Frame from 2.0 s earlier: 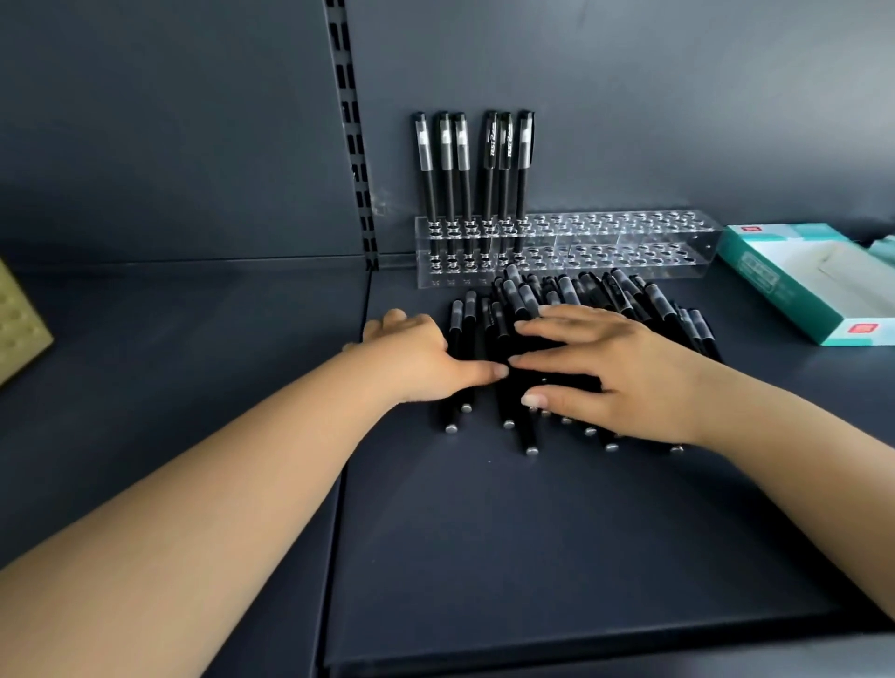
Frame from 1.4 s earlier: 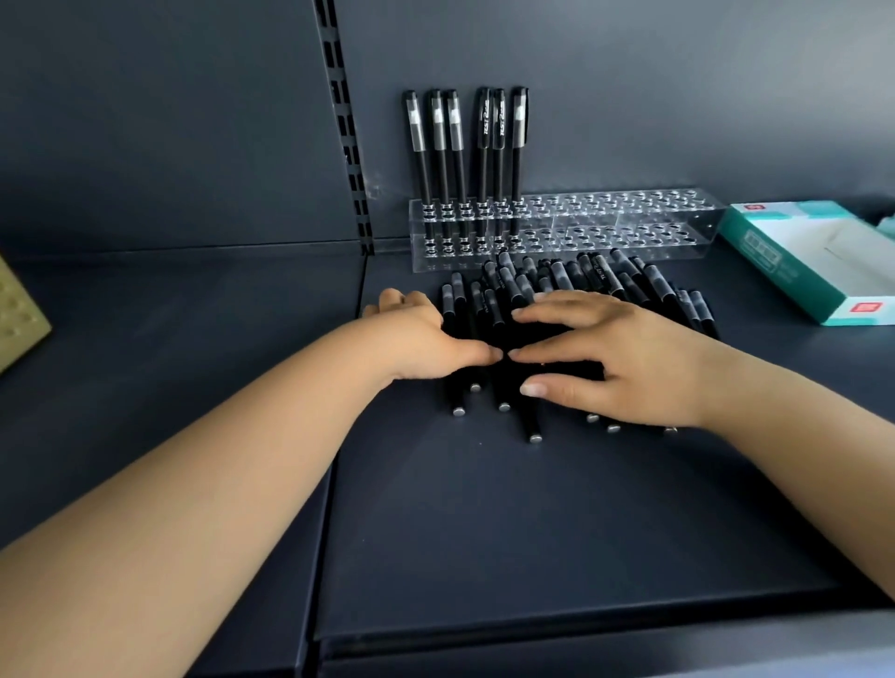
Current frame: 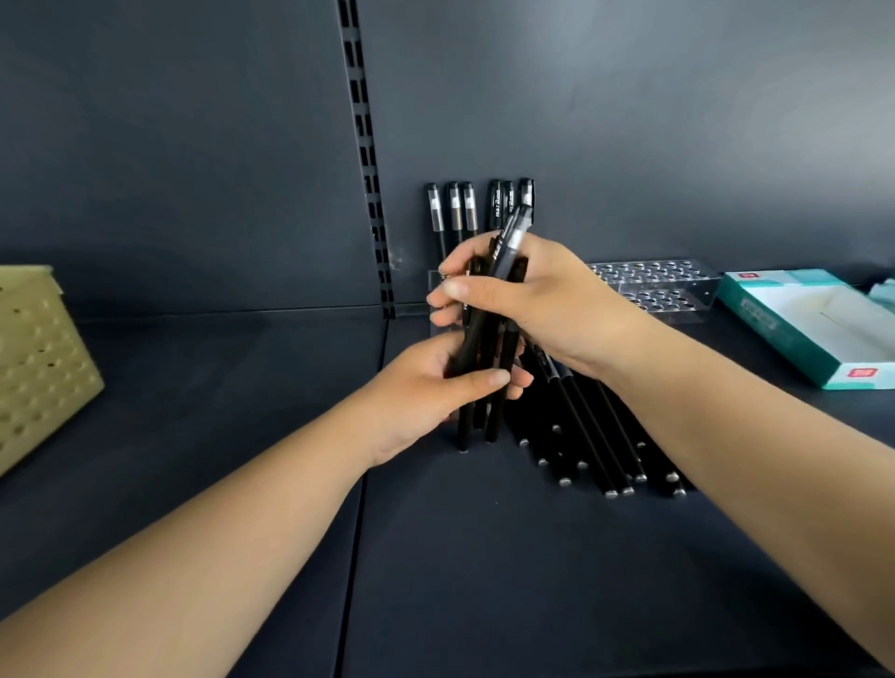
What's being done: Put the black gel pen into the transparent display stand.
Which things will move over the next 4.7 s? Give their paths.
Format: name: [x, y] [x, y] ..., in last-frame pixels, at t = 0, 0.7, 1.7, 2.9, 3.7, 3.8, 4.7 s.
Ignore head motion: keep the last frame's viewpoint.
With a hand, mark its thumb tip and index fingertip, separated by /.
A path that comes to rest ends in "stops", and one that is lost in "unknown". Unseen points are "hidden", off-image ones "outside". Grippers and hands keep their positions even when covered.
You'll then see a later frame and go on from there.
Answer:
black gel pen: hidden [505, 339] [561, 199] [562, 213] stops
black gel pen: hidden hidden [465, 279] [536, 236] [578, 201] [575, 209] [559, 229]
left hand: [508, 368]/[522, 353] [517, 367]/[543, 360] [477, 269]/[486, 276] [552, 216]/[580, 220] [488, 250]/[500, 248] [488, 252]/[491, 265] [480, 257]/[491, 273]
right hand: [440, 288]/[441, 272] [487, 316]/[493, 342] [549, 195]/[561, 180] [536, 196]/[548, 217] [582, 169]/[590, 186] [575, 185]/[584, 204] [555, 210]/[577, 244]

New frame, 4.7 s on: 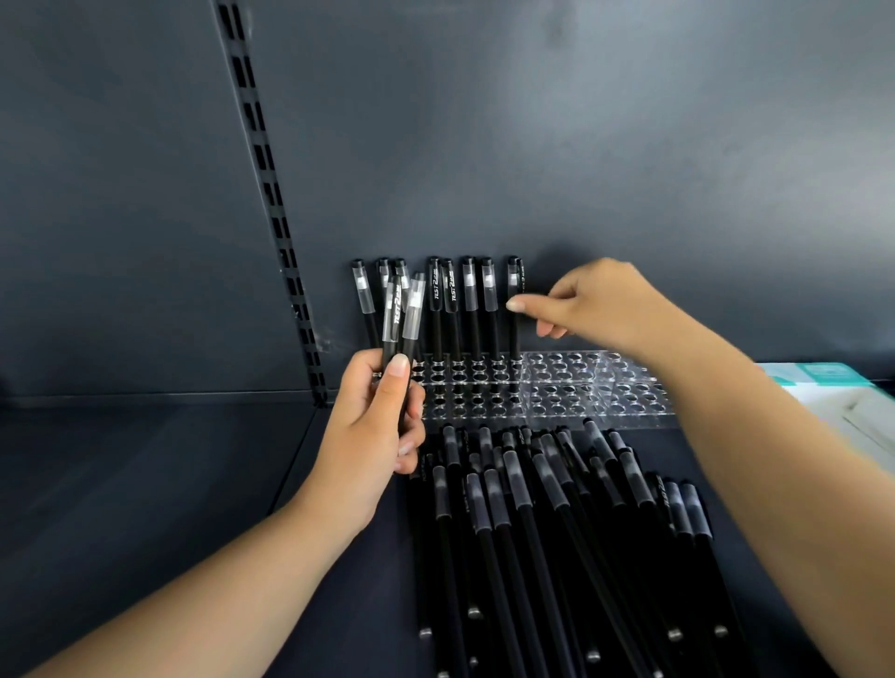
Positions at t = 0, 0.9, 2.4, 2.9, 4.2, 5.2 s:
black gel pen: [410, 350] [572, 226] [544, 298] [540, 312] stops
black gel pen: [389, 350] [365, 340] [399, 358] [407, 369] [597, 260] [556, 315]
left hand: [402, 354]/[413, 376] [374, 344]/[398, 344] [409, 365]/[420, 341] [414, 369]/[422, 344] [484, 457]/[466, 360] [471, 399]/[467, 353]
right hand: [503, 295]/[533, 334] [569, 181]/[586, 195] [534, 277]/[558, 293] [526, 321]/[543, 342] [591, 238]/[600, 260] [561, 313]/[572, 328]

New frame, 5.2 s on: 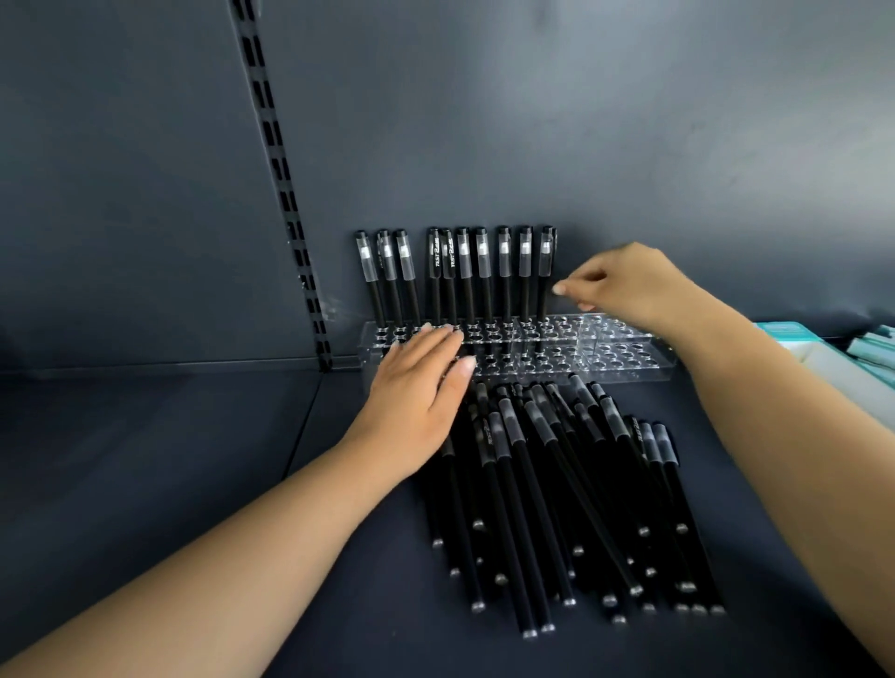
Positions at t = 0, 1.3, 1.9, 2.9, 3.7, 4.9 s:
black gel pen: hidden [403, 473] [369, 440] [611, 227] [563, 280] [562, 279]
black gel pen: hidden [377, 453] [338, 438] [497, 301] [520, 306] [654, 198]
left hand: [470, 353]/[464, 316] [426, 412]/[435, 438] [369, 457]/[388, 442] [496, 286]/[520, 263] [528, 312]/[517, 273] [634, 347]/[560, 305]
right hand: [549, 278]/[558, 293] [406, 358]/[402, 397] [352, 413]/[320, 395] [617, 198]/[609, 188] [561, 262]/[560, 256] [677, 132]/[661, 159]

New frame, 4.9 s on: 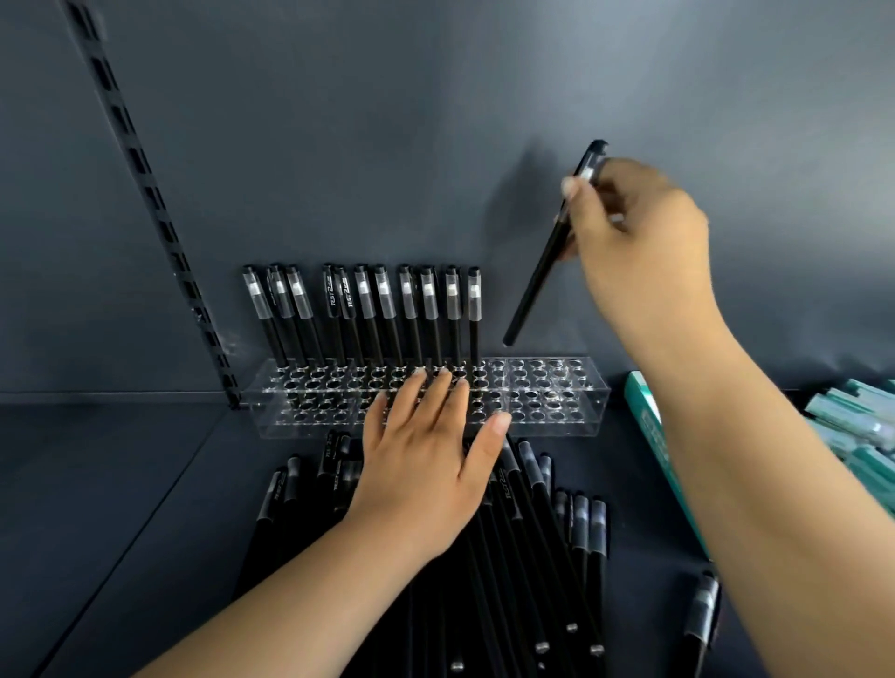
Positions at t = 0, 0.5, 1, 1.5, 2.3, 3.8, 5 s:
black gel pen: [554, 243] [513, 302] [494, 321] stops
black gel pen: hidden hidden hidden hidden hidden [580, 289] [537, 299]
left hand: [492, 428]/[466, 352] [497, 428]/[466, 357] [516, 402]/[469, 362] [339, 469]/[274, 439] [276, 520]/[196, 515] [457, 364]/[481, 370] [456, 357]/[475, 346]
right hand: [568, 172]/[560, 199] [513, 259]/[529, 292] [476, 295]/[515, 331] [386, 509]/[383, 448] outside/[328, 527] [581, 258]/[603, 252] [531, 294]/[518, 289]

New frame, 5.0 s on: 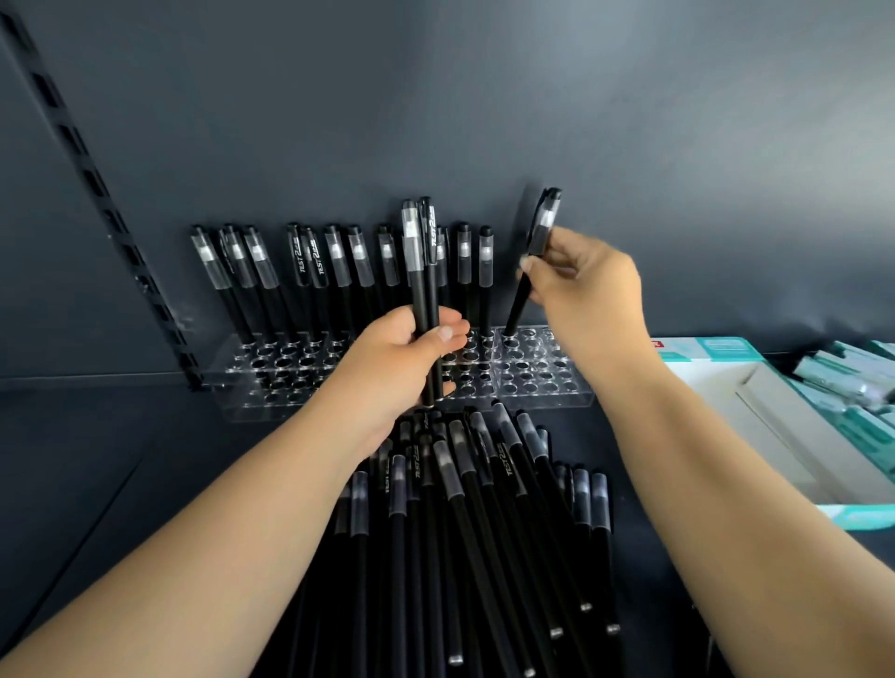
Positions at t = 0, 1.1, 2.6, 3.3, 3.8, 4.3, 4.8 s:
black gel pen: [533, 261] hidden [506, 286] stops
black gel pen: [432, 296] [464, 289] [529, 287] stops
black gel pen: [418, 301] [447, 286] [414, 285] [470, 271] [628, 205] [576, 267] [550, 286]
left hand: [444, 327]/[465, 315] [462, 274]/[492, 289] [434, 297]/[428, 266] [483, 289]/[481, 261] [540, 388]/[529, 316] [517, 374]/[513, 317] [516, 375]/[512, 320]
right hand: [524, 257]/[509, 252] [466, 238]/[469, 238] [520, 271]/[530, 269] [507, 181]/[515, 233] [625, 128]/[621, 152] [562, 224]/[566, 254] [530, 251]/[553, 268]

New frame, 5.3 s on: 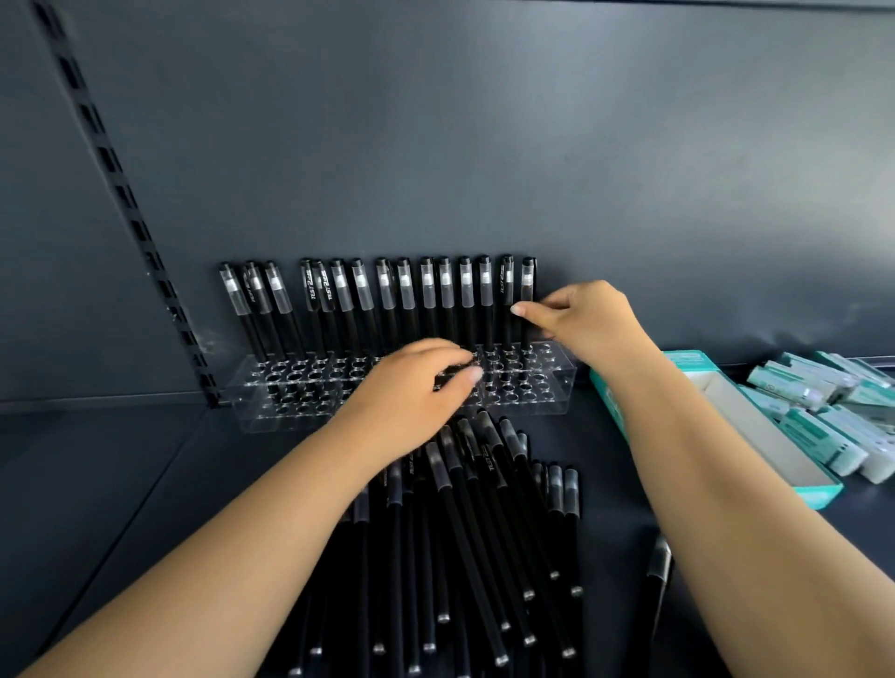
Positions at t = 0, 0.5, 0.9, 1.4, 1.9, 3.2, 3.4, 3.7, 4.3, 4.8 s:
black gel pen: hidden hidden hidden hidden hidden [288, 509] [362, 442] [480, 330] [587, 230] [561, 278]
bunch of black gel pens: hidden hidden [294, 551] [247, 547] [244, 560] [184, 597] [237, 548] [421, 364] [454, 279] [456, 299]
left hand: [483, 361]/[482, 338] [300, 438]/[280, 468] [332, 510]/[254, 475] [337, 521]/[264, 497] [342, 520]/[275, 492] [303, 550]/[328, 554] [362, 505]/[401, 502] [453, 397]/[483, 385] [461, 312]/[477, 298] [464, 338]/[466, 321]
right hand: [510, 298]/[536, 320] [358, 472]/[368, 445] [343, 568]/[331, 473] [345, 571]/[332, 475] [353, 570]/[340, 480] [204, 480]/[225, 493] [282, 425]/[256, 443] [451, 318]/[445, 319] [585, 212]/[600, 190] [551, 267]/[564, 253]

